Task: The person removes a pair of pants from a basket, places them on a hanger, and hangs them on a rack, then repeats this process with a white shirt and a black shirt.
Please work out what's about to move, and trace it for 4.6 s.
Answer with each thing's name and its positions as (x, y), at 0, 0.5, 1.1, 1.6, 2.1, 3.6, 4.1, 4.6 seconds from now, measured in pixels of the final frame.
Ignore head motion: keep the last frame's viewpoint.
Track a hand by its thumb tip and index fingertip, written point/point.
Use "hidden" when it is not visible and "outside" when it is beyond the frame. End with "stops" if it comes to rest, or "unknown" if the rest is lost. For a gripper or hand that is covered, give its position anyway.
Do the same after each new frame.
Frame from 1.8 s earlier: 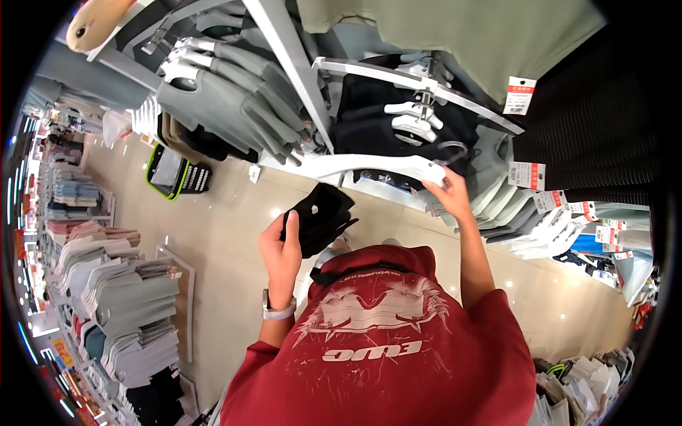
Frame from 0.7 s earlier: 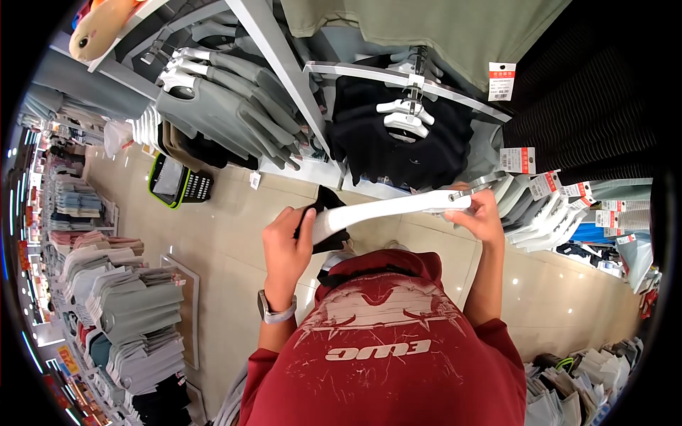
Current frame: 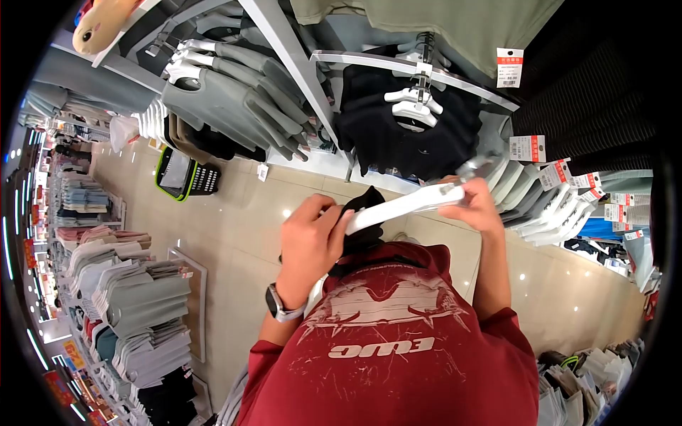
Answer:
black shirt: (360, 222) (322, 239) (313, 244) (333, 233) (324, 234) (384, 218) (403, 180) (396, 167)
white plastic hanger: (421, 199) (397, 212) (404, 199) (378, 183) (336, 201) (393, 194) (416, 138) (402, 134)
left hand: (350, 210)/(343, 212) (380, 234)/(364, 215) (389, 209)/(368, 192) (354, 193)/(331, 184) (295, 200)/(280, 198) (377, 213)/(364, 178) (358, 158)/(354, 138) (352, 149)/(347, 133)
right hand: (442, 212)/(440, 193) (410, 224)/(405, 204) (400, 213)/(408, 189) (371, 239)/(366, 210) (439, 226)/(439, 206) (434, 221)/(435, 199) (455, 169)/(459, 159) (433, 160)/(439, 151)

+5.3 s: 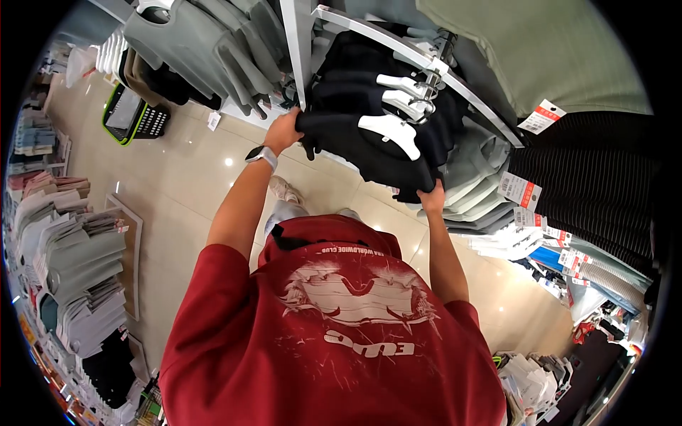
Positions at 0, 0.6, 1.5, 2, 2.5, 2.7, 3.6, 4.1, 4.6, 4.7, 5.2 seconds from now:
black shirt: (368, 151) (354, 141) (354, 141) hidden hidden hidden hidden hidden hidden hidden hidden
white shirt: hidden hidden hidden (148, 120) (148, 120) (148, 120) (148, 120) (154, 120) (135, 117) (126, 115) (78, 112)
left hand: (302, 133)/(302, 114) (259, 162)/(256, 163) (163, 155)/(170, 162) (91, 129)/(101, 136) (80, 118)/(86, 124) (83, 117)/(86, 126) (140, 124)/(139, 126) (151, 126)/(149, 131) (133, 119)/(141, 116) (126, 116)/(130, 112) (79, 119)/(85, 115)
right hand: (421, 189)/(433, 181) (401, 212)/(399, 219) (150, 190)/(145, 176) (99, 146)/(88, 135) (79, 139)/(76, 119) (81, 138)/(85, 125) (139, 122)/(142, 121) (154, 129)/(158, 124) (128, 118)/(130, 119) (114, 121)/(115, 122) (77, 108)/(80, 109)

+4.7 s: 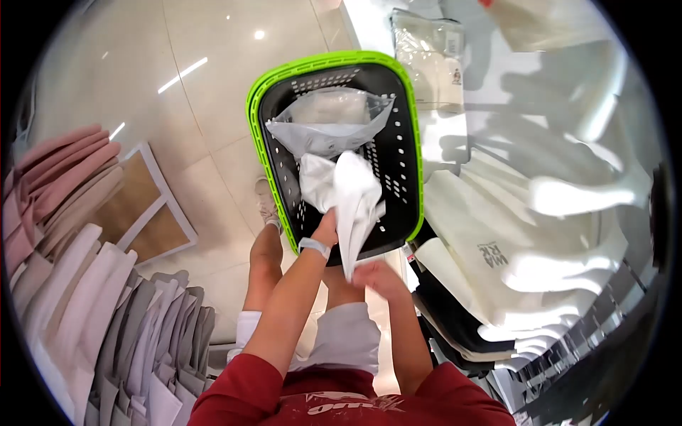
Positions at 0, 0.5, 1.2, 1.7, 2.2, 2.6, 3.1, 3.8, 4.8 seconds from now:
white shirt: (346, 197) (398, 406) hidden hidden hidden hidden hidden hidden hidden
left hand: (348, 204)/(357, 199) (384, 415)/(399, 402) unknown
right hand: (356, 280)/(353, 278) (413, 408)/(399, 384) unknown

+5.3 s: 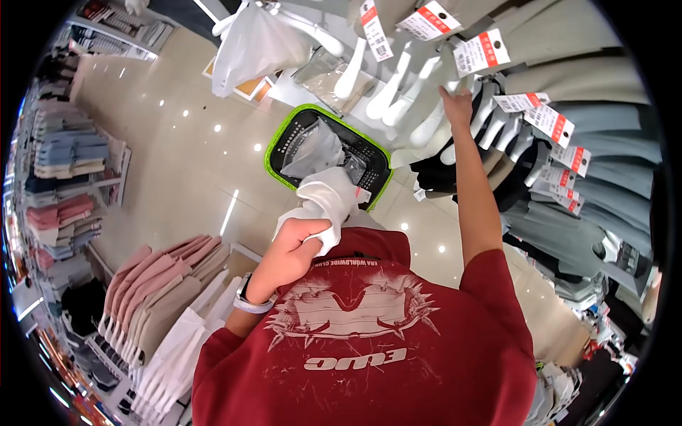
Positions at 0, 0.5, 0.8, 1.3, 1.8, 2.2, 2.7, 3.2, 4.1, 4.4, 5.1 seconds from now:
white shirt: (322, 204) (298, 206) (304, 199) (318, 183) (287, 189) (278, 187) (283, 209) (281, 209) (301, 233) (246, 229) (231, 233)
white plastic hanger: (435, 119) (445, 121) (451, 156) (430, 217) (411, 223) (387, 228) (419, 230) (392, 243) (405, 240) (371, 243) (366, 238)
left hand: (318, 242)/(330, 242) (300, 234)/(299, 223) (298, 214)/(300, 206) (309, 190)/(304, 189) (265, 165)/(275, 166) (240, 160)/(253, 154) (260, 189)/(267, 184) (239, 178)/(259, 180) (279, 214)/(287, 203) (335, 227)/(336, 215) (355, 248)/(332, 217)
right hand: (439, 87)/(464, 90) (456, 81)/(458, 88) (457, 123)/(460, 124) (444, 246)/(443, 246) (431, 257)/(442, 233) (405, 250)/(414, 221) (435, 252)/(442, 230) (411, 262)/(419, 236) (424, 259)/(422, 228) (371, 253)/(370, 224) (361, 255)/(356, 218)

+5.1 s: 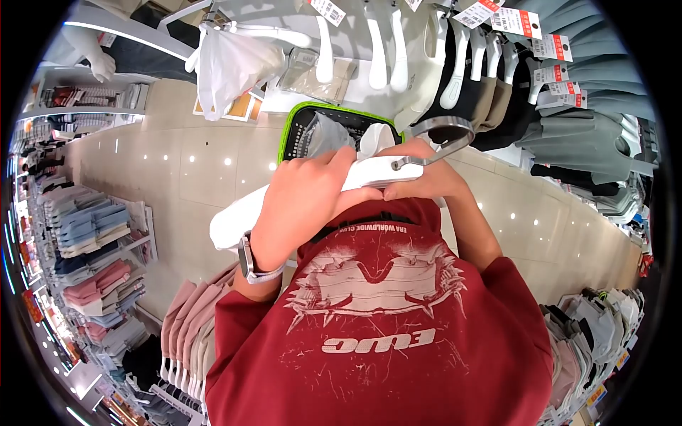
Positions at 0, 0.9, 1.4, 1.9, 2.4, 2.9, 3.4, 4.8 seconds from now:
white shirt: (250, 216) (298, 171) (285, 184) (291, 194) (303, 208) (311, 218) (323, 227) (352, 171)
white plastic hanger: (378, 171) (318, 133) (298, 153) (294, 151) (294, 167) (297, 180) (299, 186) (357, 182)
left hand: (376, 194)/(343, 172) (287, 155)/(278, 134) (246, 168)/(247, 157) (235, 156)/(238, 148) (232, 170)/(235, 158) (236, 185)/(238, 164) (243, 197)/(238, 180) (330, 207)/(312, 168)
right hand: (385, 201)/(369, 169) (377, 172)/(378, 155) (428, 170)/(432, 151) (462, 203)/(461, 192) (486, 248)/(487, 232) (498, 265)/(499, 251) (500, 262)/(504, 255) (398, 194)/(409, 172)

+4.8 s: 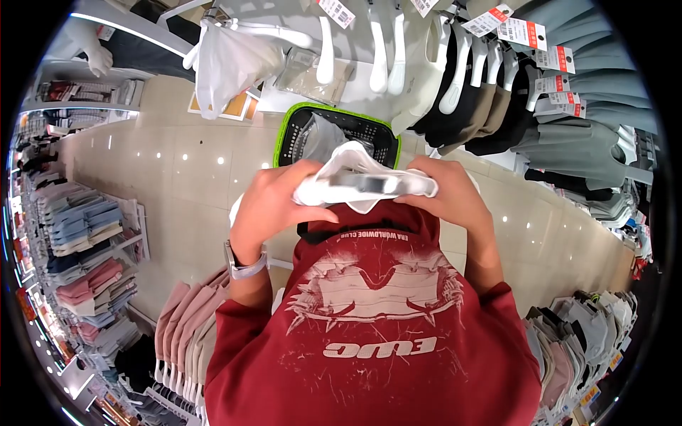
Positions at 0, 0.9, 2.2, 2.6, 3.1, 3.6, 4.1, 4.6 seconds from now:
white shirt: (357, 176) (357, 170) (433, 151) (436, 118) (412, 89) (418, 92) (429, 94) (429, 94)
white plastic hanger: (362, 187) (396, 163) (445, 85) (444, 52) (405, 31) (414, 39) (421, 50) (421, 50)
translucent plastic bag: (321, 138) (321, 138) (321, 138) (321, 138) (321, 138) (321, 138) (321, 138) (244, 119)
left hand: (335, 213)/(317, 172) (296, 167)/(293, 142) (414, 65)/(384, 40) (396, 67)/(380, 62) (387, 80)/(369, 82) (385, 93)/(368, 89) (342, 170)/(335, 167) (308, 163)/(290, 154)
right hand: (402, 201)/(413, 178) (440, 198)/(448, 187) (450, 129)/(451, 128) (447, 84)/(446, 81) (411, 52)/(415, 46) (410, 67)/(422, 66) (398, 171)/(401, 175) (364, 181)/(365, 184)

